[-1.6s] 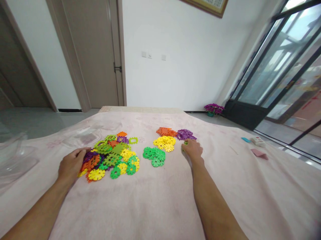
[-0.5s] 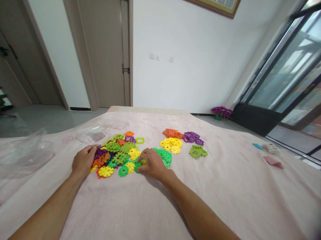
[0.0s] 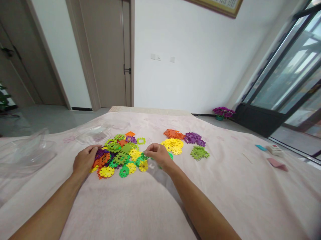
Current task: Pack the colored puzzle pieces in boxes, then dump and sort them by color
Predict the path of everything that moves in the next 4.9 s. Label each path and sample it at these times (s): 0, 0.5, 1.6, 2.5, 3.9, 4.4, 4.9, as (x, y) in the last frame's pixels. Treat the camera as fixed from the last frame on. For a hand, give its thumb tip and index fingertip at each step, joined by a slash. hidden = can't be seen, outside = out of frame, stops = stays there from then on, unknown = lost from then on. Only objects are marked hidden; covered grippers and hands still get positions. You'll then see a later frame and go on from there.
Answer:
round yellow puzzle piece: (143, 166) (143, 166) (176, 142) hidden hidden hidden hidden
round yellow puzzle piece: hidden hidden hidden hidden (145, 161) (169, 143) hidden
right hand: (144, 154)/(147, 154) (149, 158)/(152, 156) (179, 141)/(179, 141) (140, 164)/(141, 158) (144, 163)/(149, 158) (169, 142)/(170, 143) (142, 159)/(146, 157)

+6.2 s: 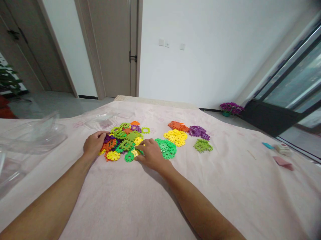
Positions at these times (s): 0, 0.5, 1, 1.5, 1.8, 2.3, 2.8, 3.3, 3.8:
round yellow puzzle piece: (135, 153) (138, 153) (176, 132) hidden hidden hidden hidden hidden hidden
round green puzzle piece: (129, 157) (129, 157) (129, 157) (129, 157) (129, 157) (129, 157) (129, 157) (130, 158) (140, 153)
right hand: (134, 158)/(135, 148) (139, 152)/(140, 150) (177, 131)/(178, 132) (145, 149)/(149, 147) (143, 153)/(147, 148) (164, 139)/(163, 139) (129, 158)/(134, 148) (130, 158)/(135, 150) (142, 154)/(142, 150)

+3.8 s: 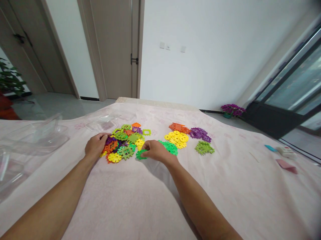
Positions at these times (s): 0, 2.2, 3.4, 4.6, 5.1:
round yellow puzzle piece: (141, 144) (141, 144) (174, 133) hidden hidden
lime green puzzle piece: hidden hidden (142, 141) (147, 142) (188, 134)
left hand: (107, 136)/(109, 135) (107, 135)/(109, 136) (108, 135)/(110, 134) (115, 142)/(117, 141) (116, 140)/(118, 140)
right hand: (143, 156)/(143, 152) (157, 138)/(158, 136) (171, 131)/(171, 127) (148, 146)/(150, 135) (182, 136)/(186, 130)

